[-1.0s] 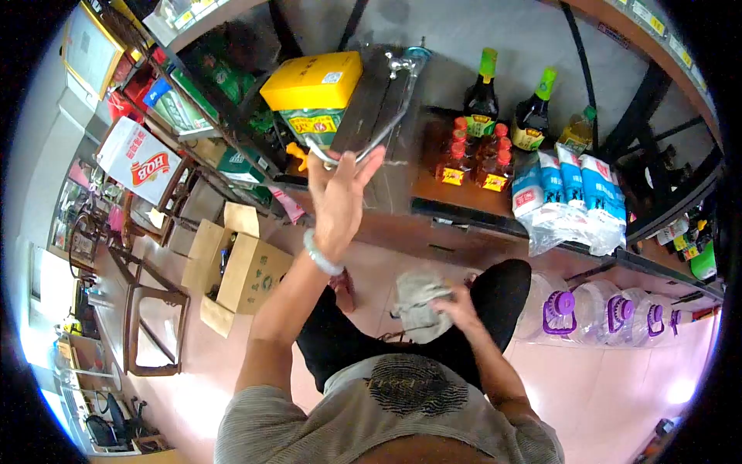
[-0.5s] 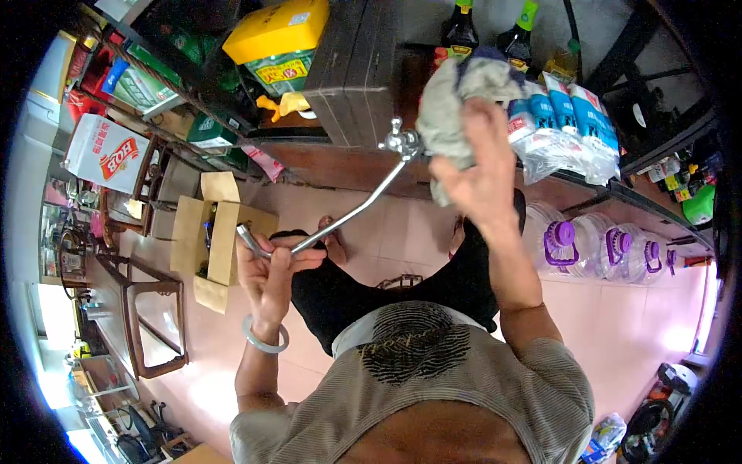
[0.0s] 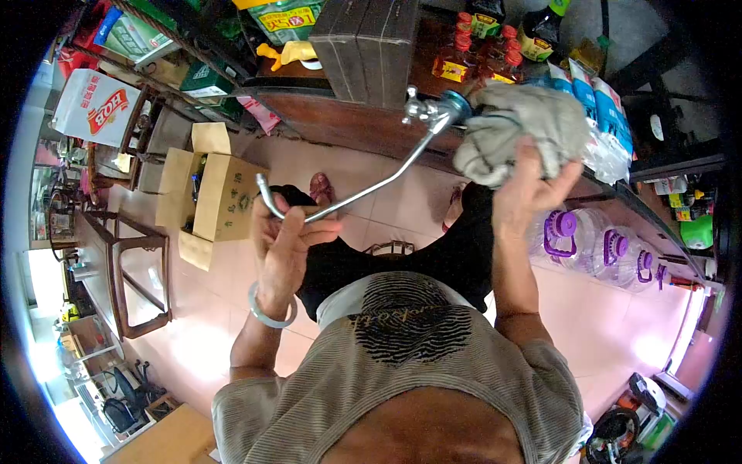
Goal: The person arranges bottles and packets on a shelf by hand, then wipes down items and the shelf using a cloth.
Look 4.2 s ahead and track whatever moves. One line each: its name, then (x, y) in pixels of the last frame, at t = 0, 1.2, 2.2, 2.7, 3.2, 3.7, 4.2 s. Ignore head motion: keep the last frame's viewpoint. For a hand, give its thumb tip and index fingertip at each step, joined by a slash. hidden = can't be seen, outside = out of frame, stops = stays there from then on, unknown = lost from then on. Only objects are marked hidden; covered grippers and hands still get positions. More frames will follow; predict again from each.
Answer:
chrome faucet with curved spout: (385, 181) (311, 232) outside outside stops
grey cleaning cloth: (516, 130) (420, 183) (418, 206) (415, 205) (413, 203) (416, 206) (410, 201)
yellow box: (257, 2) (257, 2) (257, 2) (257, 2) (257, 2) outside (244, 95)
left hand: (296, 211)/(286, 203) (251, 206)/(249, 197) outside outside outside outside (227, 174)/(234, 144)
right hand: (527, 142)/(552, 132) (469, 201)/(470, 156) (417, 208)/(424, 196) (413, 209)/(420, 195) (413, 209)/(414, 195) (414, 209)/(412, 192) (415, 209)/(416, 180)

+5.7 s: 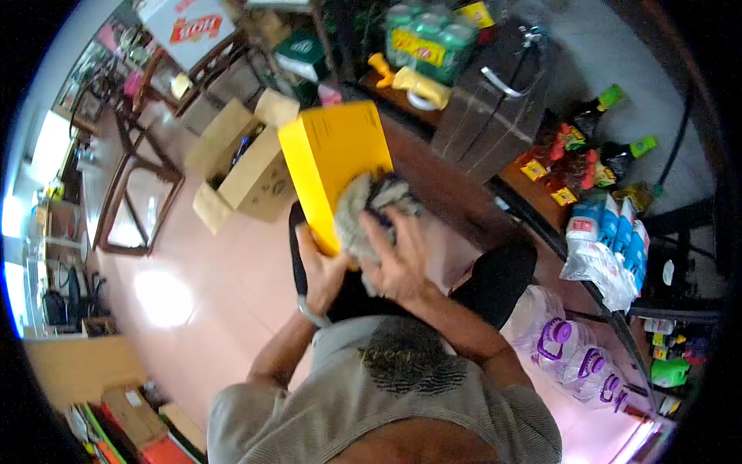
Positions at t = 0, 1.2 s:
grey cleaning cloth: (371, 211) (428, 13)
yellow box: (336, 168) (286, 203)
left hand: (352, 243)/(326, 226) (267, 255)/(281, 241)
right hand: (369, 243)/(372, 212) outside

